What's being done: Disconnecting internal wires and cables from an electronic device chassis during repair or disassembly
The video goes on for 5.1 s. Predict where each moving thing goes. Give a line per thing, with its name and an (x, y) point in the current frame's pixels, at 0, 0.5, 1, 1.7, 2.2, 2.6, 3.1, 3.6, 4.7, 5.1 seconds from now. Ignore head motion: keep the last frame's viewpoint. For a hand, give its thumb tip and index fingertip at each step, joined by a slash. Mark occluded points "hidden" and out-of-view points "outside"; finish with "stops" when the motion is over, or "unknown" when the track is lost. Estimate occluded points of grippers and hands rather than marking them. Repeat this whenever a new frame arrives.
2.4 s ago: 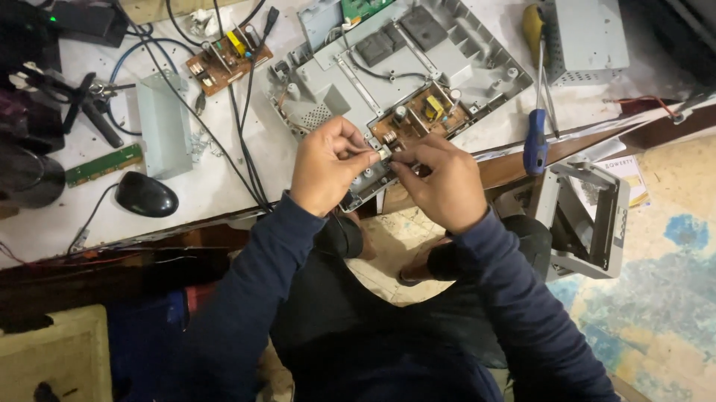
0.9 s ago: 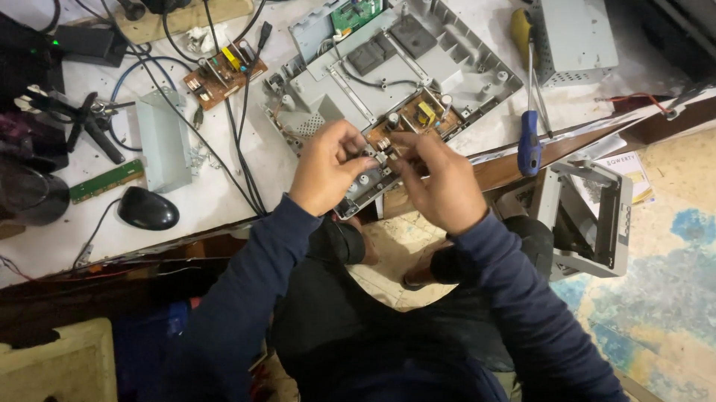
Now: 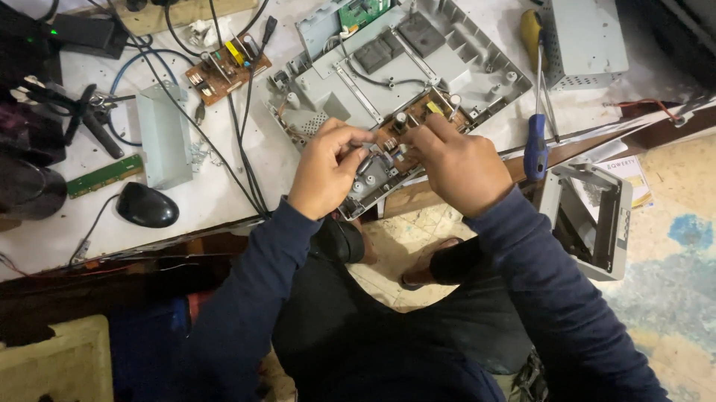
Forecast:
left hand: (363, 152)/(373, 141) (344, 149)/(346, 135) (352, 226)/(330, 205) (356, 227)/(314, 203) (322, 200)/(357, 192) (337, 197)/(359, 221) (382, 250)/(384, 230) (411, 269)/(411, 273) stops
right hand: (414, 147)/(414, 140) (475, 151)/(474, 137) (398, 302)/(409, 294) (394, 276)/(396, 276) (385, 276)/(390, 277) (388, 276)/(392, 279) (395, 277)/(397, 274) (409, 282)/(410, 291) (405, 276)/(405, 281) (408, 276)/(402, 275)

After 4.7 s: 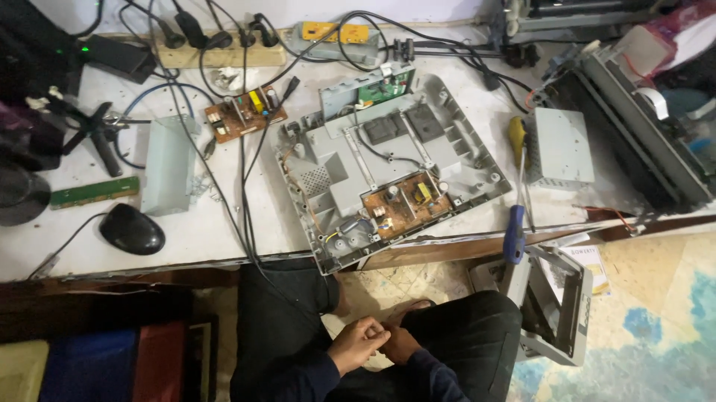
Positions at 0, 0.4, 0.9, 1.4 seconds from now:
right hand: (376, 337)/(376, 342) (380, 337)/(373, 335) (383, 336)/(382, 335) (384, 333)/(381, 327)

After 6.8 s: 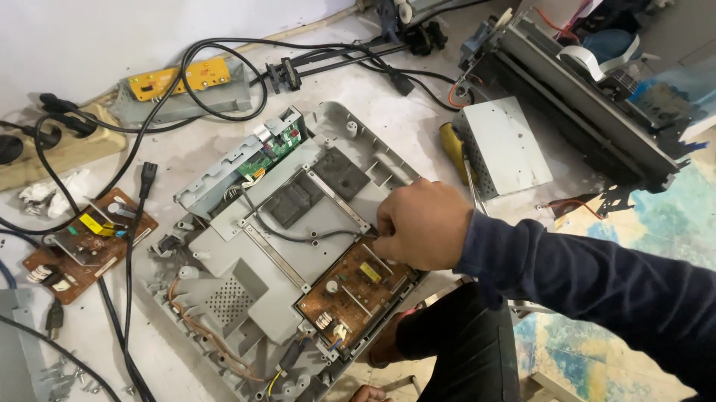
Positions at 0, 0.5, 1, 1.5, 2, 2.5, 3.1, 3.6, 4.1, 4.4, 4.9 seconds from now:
grey plastic device chassis with circuit boards: (296, 251) (296, 251) (296, 251) (301, 249) (301, 270) (316, 256) (317, 246) stops
right hand: (371, 244)/(390, 244) (371, 248)/(389, 242) (376, 250)/(406, 247) (427, 189)/(428, 184) (453, 269)/(448, 253) (447, 336)/(453, 310) (445, 396)/(444, 382) (419, 392)/(418, 373) (450, 397)/(447, 389) outside (426, 344)/(421, 324)

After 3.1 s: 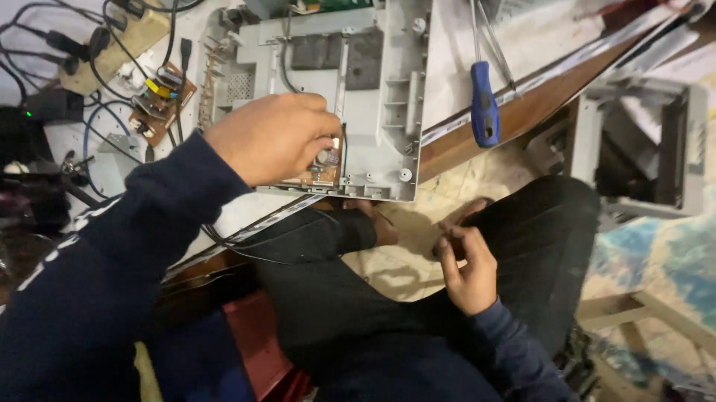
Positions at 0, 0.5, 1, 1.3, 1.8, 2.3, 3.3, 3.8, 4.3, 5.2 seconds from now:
grey plastic device chassis with circuit boards: (319, 89) (319, 89) (319, 89) (319, 89) (315, 92) (334, 82) (325, 63) (327, 70) (334, 90) (341, 83)
left hand: (330, 146)/(327, 147) (328, 139)/(329, 147) (324, 132)/(324, 129) (288, 210)/(283, 219) (344, 196)/(326, 202) (330, 189)/(316, 185) (259, 183)/(252, 183) (257, 187)/(249, 180) (258, 188)/(247, 188) (255, 184)/(246, 172)
right hand: (443, 239)/(444, 228) (433, 247)/(439, 234) (447, 240)/(449, 236) (393, 167)/(387, 168) (355, 136)/(348, 116) (332, 154)/(321, 138) (251, 137)/(260, 135) (257, 136)/(263, 133) (281, 134)/(280, 122) (292, 91)/(299, 91)

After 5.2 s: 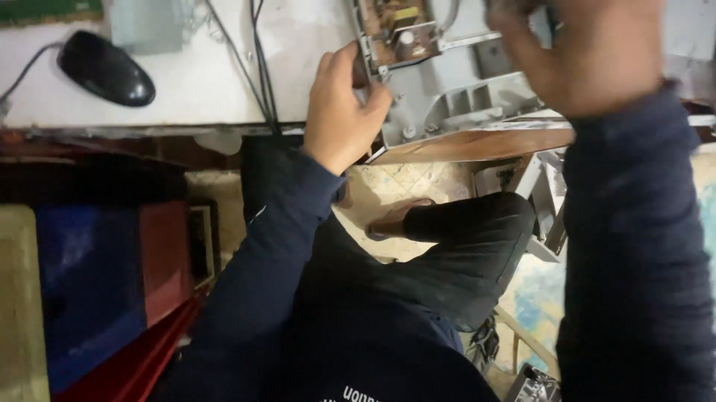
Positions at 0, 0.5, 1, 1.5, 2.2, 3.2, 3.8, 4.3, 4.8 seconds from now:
grey plastic device chassis with circuit boards: (470, 33) (467, 4) outside (475, 0) (494, 1) (484, 31) (476, 23) (489, 41) (492, 50)
blue-handled screwdriver: hidden (611, 96) (610, 95) (657, 110) (628, 103) (502, 211) (498, 202) (583, 193) (600, 185)
left hand: (378, 85)/(375, 66) (378, 83)/(361, 36) (376, 89)/(358, 36) (377, 88)/(356, 40) (383, 92)/(362, 43) outside (311, 30)/outside (373, 126)/(374, 90) (398, 165)/(363, 121)
right hand: (506, 13)/(516, 18) (593, 118)/(626, 99) (601, 107)/(633, 89) (635, 122)/(655, 116) (618, 118)/(606, 92) (486, 229)/(477, 187) (479, 216)/(460, 203) (519, 202)/(542, 202) (556, 205)/(574, 192)

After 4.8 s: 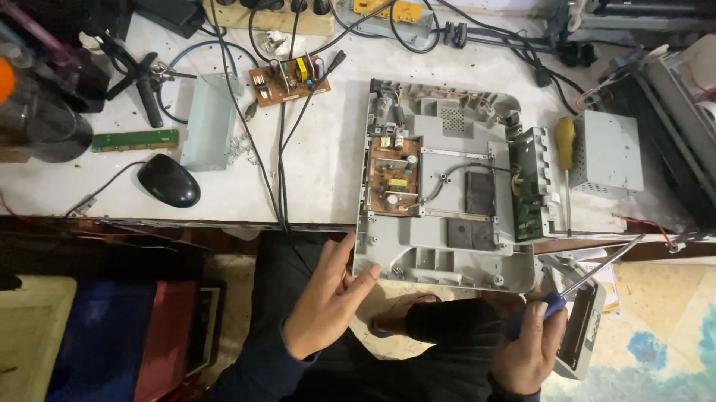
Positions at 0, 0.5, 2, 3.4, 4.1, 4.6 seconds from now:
left hand: (374, 267)/(353, 229) (378, 272)/(353, 230) (381, 276)/(355, 230) (380, 276)/(355, 229) (376, 280)/(353, 231) (377, 282)/(353, 231)
right hand: (524, 312)/(537, 301) (523, 317)/(536, 303) (520, 315)/(529, 298) (533, 306)/(521, 294) (536, 305)/(529, 281) (533, 304)/(528, 278)

